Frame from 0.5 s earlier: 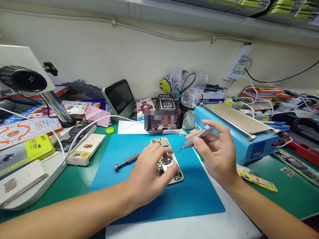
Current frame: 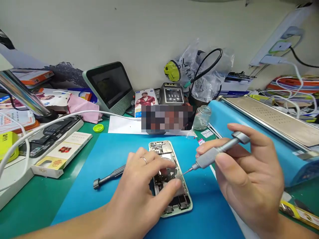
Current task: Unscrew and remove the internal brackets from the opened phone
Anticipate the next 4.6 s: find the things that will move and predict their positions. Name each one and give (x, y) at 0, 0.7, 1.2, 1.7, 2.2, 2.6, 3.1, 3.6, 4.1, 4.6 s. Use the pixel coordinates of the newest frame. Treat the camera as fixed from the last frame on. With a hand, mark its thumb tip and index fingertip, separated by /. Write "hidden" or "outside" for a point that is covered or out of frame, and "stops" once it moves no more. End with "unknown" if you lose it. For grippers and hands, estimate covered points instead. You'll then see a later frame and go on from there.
silver-grey precision screwdriver: (217, 153) (212, 156) (216, 157) (216, 165) (214, 167) (216, 166) (211, 162) (211, 162) (211, 162) (214, 160)
left hand: (178, 176)/(178, 171) (174, 181)/(183, 185) (173, 181)/(180, 193) (174, 185)/(179, 199) (175, 188)/(182, 200) (175, 187)/(181, 197) (172, 183)/(181, 185) (177, 183)/(186, 192) (176, 181)/(184, 191) (178, 181)/(186, 184)
right hand: (219, 152)/(227, 127) (214, 154)/(224, 130) (215, 153)/(229, 131) (215, 162)/(230, 136) (211, 163)/(225, 139) (211, 161)/(225, 138) (209, 157)/(222, 135) (209, 156)/(220, 135) (211, 156)/(223, 135) (211, 157)/(225, 132)

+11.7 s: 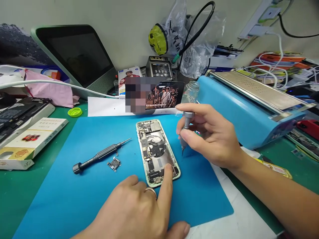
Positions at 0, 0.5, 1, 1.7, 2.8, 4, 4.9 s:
silver-grey precision screwdriver: (186, 131) (192, 126) (205, 98) (202, 116) (199, 122) stops
left hand: (180, 216)/(171, 167) (180, 214)/(170, 165) (165, 159)/(163, 175) (169, 157)/(173, 154) (168, 158)/(172, 166) stops
right hand: (182, 129)/(176, 108) (189, 123)/(187, 100) (201, 93)/(219, 62) (199, 116)/(220, 84) (193, 122)/(217, 86) (193, 123)/(214, 86) (192, 121)/(213, 86)

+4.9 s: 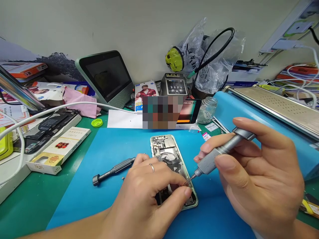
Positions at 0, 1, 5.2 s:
silver-grey precision screwdriver: (220, 153) (222, 152) (211, 181)
left hand: (183, 183)/(188, 191) (183, 182)/(191, 190) (187, 206)/(189, 203)
right hand: (213, 150)/(239, 120) (213, 152)/(241, 119) (231, 199)/(208, 194)

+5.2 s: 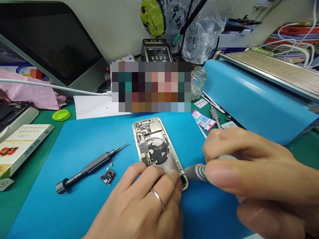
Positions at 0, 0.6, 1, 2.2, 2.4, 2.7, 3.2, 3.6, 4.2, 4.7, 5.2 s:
silver-grey precision screwdriver: (204, 171) (200, 173) (204, 164) (196, 100) (209, 96) (226, 96) (242, 89) (241, 112) (229, 124) (231, 133) (297, 127)
left hand: (177, 193)/(180, 187) (178, 194)/(182, 190) (180, 191)/(183, 188) (200, 214)/(193, 196) (202, 215)/(191, 195) (202, 218)/(192, 189) (208, 220)/(190, 190) (203, 218)/(193, 188) outside outside outside

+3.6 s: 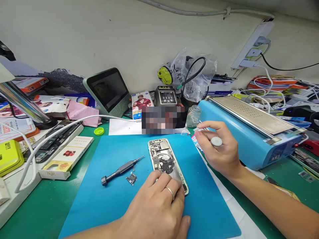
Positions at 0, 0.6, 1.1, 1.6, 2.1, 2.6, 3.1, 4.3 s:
silver-grey precision screwdriver: (215, 141) (209, 148) (206, 152) (236, 151) (221, 152) (209, 157) hidden hidden
left hand: (195, 206)/(190, 191) outside outside outside outside (149, 187)/(140, 179) (134, 181)/(128, 173) (143, 189)/(139, 170)
right hand: (195, 133)/(197, 129) (191, 142)/(189, 134) (207, 153)/(189, 136) (207, 134)/(210, 143) (218, 158)/(198, 136) (197, 165)/(191, 152) (176, 165)/(170, 153) (177, 157)/(174, 143)

